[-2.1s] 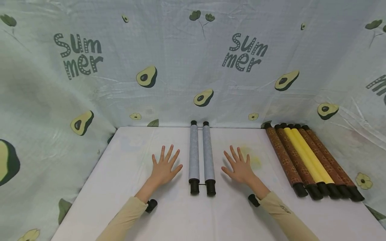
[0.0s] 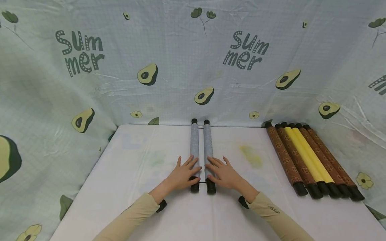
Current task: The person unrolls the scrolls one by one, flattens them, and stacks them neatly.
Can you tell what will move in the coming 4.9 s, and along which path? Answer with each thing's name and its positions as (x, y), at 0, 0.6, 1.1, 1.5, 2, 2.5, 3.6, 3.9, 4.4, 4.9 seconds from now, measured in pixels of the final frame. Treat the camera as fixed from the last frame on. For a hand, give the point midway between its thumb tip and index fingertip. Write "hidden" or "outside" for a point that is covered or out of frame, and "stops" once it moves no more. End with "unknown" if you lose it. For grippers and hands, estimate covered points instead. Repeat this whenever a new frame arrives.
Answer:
left hand: (198, 173) (196, 173) (195, 174) (193, 176) (190, 177) (187, 176) (179, 180) (178, 177) (171, 176) (164, 176)
right hand: (204, 170) (205, 173) (210, 172) (211, 175) (215, 176) (218, 176) (224, 179) (228, 179) (234, 178) (241, 179)

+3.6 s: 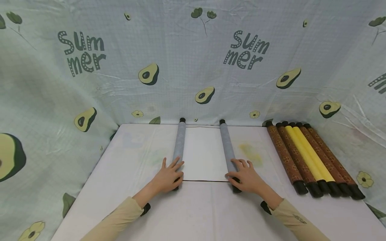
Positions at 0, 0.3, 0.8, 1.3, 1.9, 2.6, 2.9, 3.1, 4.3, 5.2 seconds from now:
left hand: (180, 178) (179, 176) (172, 175) (166, 175) (162, 174) (159, 175) (155, 173) (152, 171) (140, 172) (141, 170)
right hand: (225, 178) (229, 178) (235, 176) (241, 178) (247, 176) (255, 177) (258, 176) stops

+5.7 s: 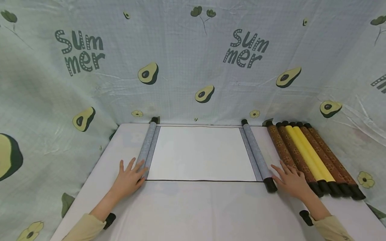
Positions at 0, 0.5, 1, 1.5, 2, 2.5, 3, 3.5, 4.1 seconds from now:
brown patterned scroll: (290, 155) (290, 155) (290, 155) (290, 155) (290, 154) (289, 155) (288, 156) (281, 155) (269, 150)
left hand: (144, 173) (153, 176) (170, 183) (176, 195) (175, 196) (174, 197) stops
right hand: (269, 171) (281, 173) (285, 170) (285, 170) (288, 165) (287, 168) (287, 165) (282, 166) (273, 164)

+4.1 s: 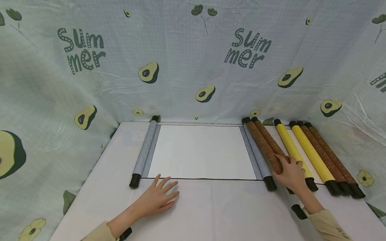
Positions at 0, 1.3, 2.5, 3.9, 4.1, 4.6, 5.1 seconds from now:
brown patterned scroll: (269, 149) (233, 153) (212, 157) stops
left hand: (175, 198) (173, 200) (174, 200) (198, 199) (201, 188) (196, 165) (198, 161)
right hand: (273, 163) (239, 167) (217, 171) (215, 169) (217, 164) (224, 157) (225, 158)

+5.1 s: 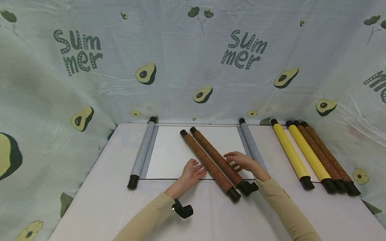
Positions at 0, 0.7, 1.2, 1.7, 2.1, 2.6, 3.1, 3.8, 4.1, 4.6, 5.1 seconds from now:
brown patterned scroll: (211, 160) (211, 160) (209, 161) (203, 163) (202, 166) (203, 170) stops
right hand: (223, 158) (220, 160) (217, 162) (209, 161) (207, 160) (203, 165) (200, 169) (203, 164) (203, 164) (204, 163) (207, 163)

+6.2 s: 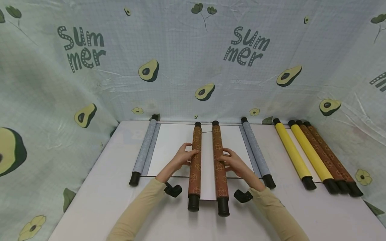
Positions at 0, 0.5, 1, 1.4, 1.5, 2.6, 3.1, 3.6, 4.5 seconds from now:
left hand: (193, 147) (197, 148) (200, 151) (198, 152) (198, 152) (195, 154) (196, 156) (193, 157) (191, 156)
right hand: (217, 153) (215, 151) (212, 155) (213, 158) (214, 158) (217, 158) (216, 160) (218, 161) (221, 161)

